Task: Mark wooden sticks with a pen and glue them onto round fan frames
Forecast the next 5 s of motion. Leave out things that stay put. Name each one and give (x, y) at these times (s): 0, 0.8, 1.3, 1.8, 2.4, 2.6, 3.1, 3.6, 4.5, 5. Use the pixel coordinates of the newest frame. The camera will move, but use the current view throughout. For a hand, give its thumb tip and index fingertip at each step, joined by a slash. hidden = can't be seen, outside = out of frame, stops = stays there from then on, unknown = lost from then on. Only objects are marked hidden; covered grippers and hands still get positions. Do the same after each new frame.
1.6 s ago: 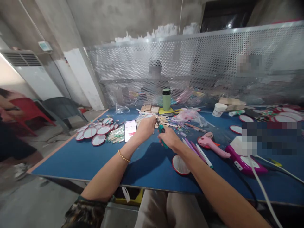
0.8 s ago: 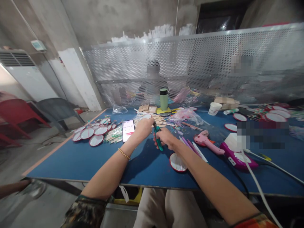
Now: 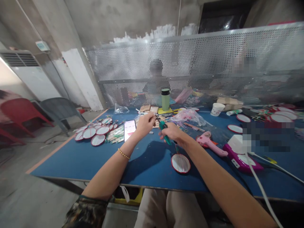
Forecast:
green-handled cutting pliers: (163, 129) (173, 118) (177, 117) (171, 120) (162, 128) stops
short thin wooden stick: (157, 119) (161, 119) (159, 125) (165, 126) (155, 118) (156, 119) stops
left hand: (154, 118)/(155, 124) (160, 119)/(157, 123) (157, 127)/(157, 130) (163, 127)/(164, 131) (154, 118)/(155, 122) (155, 119)/(156, 123) (155, 120)/(156, 123) (155, 120)/(156, 125) (155, 120)/(157, 122) (156, 121)/(157, 122)
right hand: (161, 135)/(160, 130) (165, 119)/(166, 117) (167, 119)/(170, 117) (165, 127)/(166, 123) (157, 126)/(157, 131) (156, 127)/(156, 131) (156, 128)/(156, 132) (156, 127)/(160, 134) (156, 130)/(158, 133) (157, 129)/(158, 133)

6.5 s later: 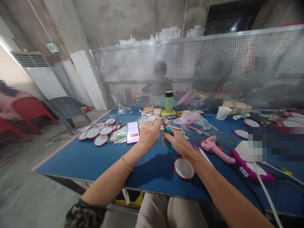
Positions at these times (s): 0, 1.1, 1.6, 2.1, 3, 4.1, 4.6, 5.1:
green-handled cutting pliers: (167, 132) (166, 131) (167, 133) (172, 125) (166, 132) (175, 127) (166, 126) (173, 130)
left hand: (159, 123)/(160, 125) (156, 123)/(160, 124) (157, 120)/(158, 125) (160, 119)/(160, 121) (159, 121)/(161, 121) (157, 121)/(159, 124) (155, 124)/(158, 126) (163, 129)/(164, 130)
right hand: (162, 134)/(164, 138) (162, 133)/(163, 133) (161, 134)/(163, 135) (165, 126)/(167, 127) (160, 134)/(161, 135) (168, 127)/(168, 130) (164, 129)/(166, 126) (169, 123)/(165, 123)

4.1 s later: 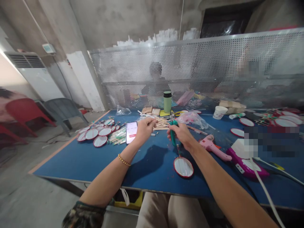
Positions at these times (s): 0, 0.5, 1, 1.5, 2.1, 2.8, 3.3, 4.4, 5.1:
green-handled cutting pliers: (173, 127) (165, 126) (171, 130) stops
short thin wooden stick: (157, 122) (156, 123) (162, 126) (174, 136) (170, 143) (169, 146) (170, 146) (171, 140) (171, 140)
pink hot glue gun: (212, 146) (212, 146) (212, 146) (212, 146) (212, 146) (212, 146) (208, 143) hidden (197, 147)
left hand: (156, 120)/(158, 124) (154, 124)/(157, 125) (161, 129)/(162, 129) (170, 138)/(172, 137) (166, 143)/(168, 145) (165, 144)/(167, 146) (165, 145)/(168, 147) (167, 141)/(168, 143) (164, 141)/(167, 143)
right hand: (167, 126)/(166, 130) (162, 129)/(165, 126) (168, 122)/(163, 123) (177, 134)/(176, 138) (193, 135)/(190, 139) (220, 155)/(215, 156) (217, 149)/(211, 150) unknown

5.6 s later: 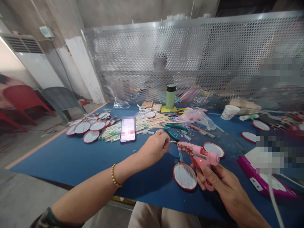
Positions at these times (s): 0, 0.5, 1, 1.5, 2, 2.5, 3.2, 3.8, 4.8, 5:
pink hot glue gun: (202, 158) (201, 157) (201, 157) (201, 157) (202, 157) (202, 156) (223, 145) (213, 147) (216, 150) (216, 150)
right hand: (201, 164)/(200, 178) (200, 165)/(201, 181) (200, 164)/(199, 178) (200, 165)/(196, 174) (202, 164)/(195, 170) (202, 163)/(196, 169) (224, 152)/(220, 151) (216, 151)/(219, 154) (175, 181)/(185, 159) (173, 181)/(184, 160)

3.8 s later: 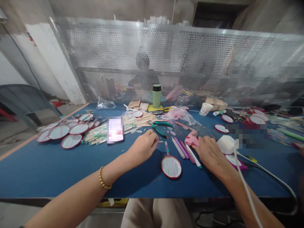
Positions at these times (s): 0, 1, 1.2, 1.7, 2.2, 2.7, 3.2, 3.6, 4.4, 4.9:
right hand: (196, 143)/(198, 145) (163, 173)/(171, 152) (162, 174)/(170, 153) (161, 175)/(168, 155) stops

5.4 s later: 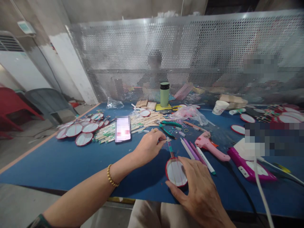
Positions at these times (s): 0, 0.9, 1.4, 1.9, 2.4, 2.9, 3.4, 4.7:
short thin wooden stick: (168, 141) (167, 140) (167, 140) (168, 140) (168, 140) (168, 140) (168, 140) (166, 135)
round red-rimmed fan frame: (177, 172) (177, 172) (177, 171) (177, 172) (177, 172) (177, 172) (177, 172) (172, 162)
left hand: (163, 140)/(164, 142) (162, 140)/(164, 142) (163, 140)/(164, 143) (163, 140)/(164, 142) (163, 140)/(164, 142) (163, 140)/(164, 142) (163, 140)/(165, 140) (162, 135)/(163, 135)
right hand: (168, 178)/(177, 160) (168, 177)/(177, 159) (168, 178)/(177, 159) (168, 178)/(177, 159) (168, 178)/(177, 159) (168, 178)/(177, 159) (168, 178)/(177, 159) (163, 166)/(174, 150)

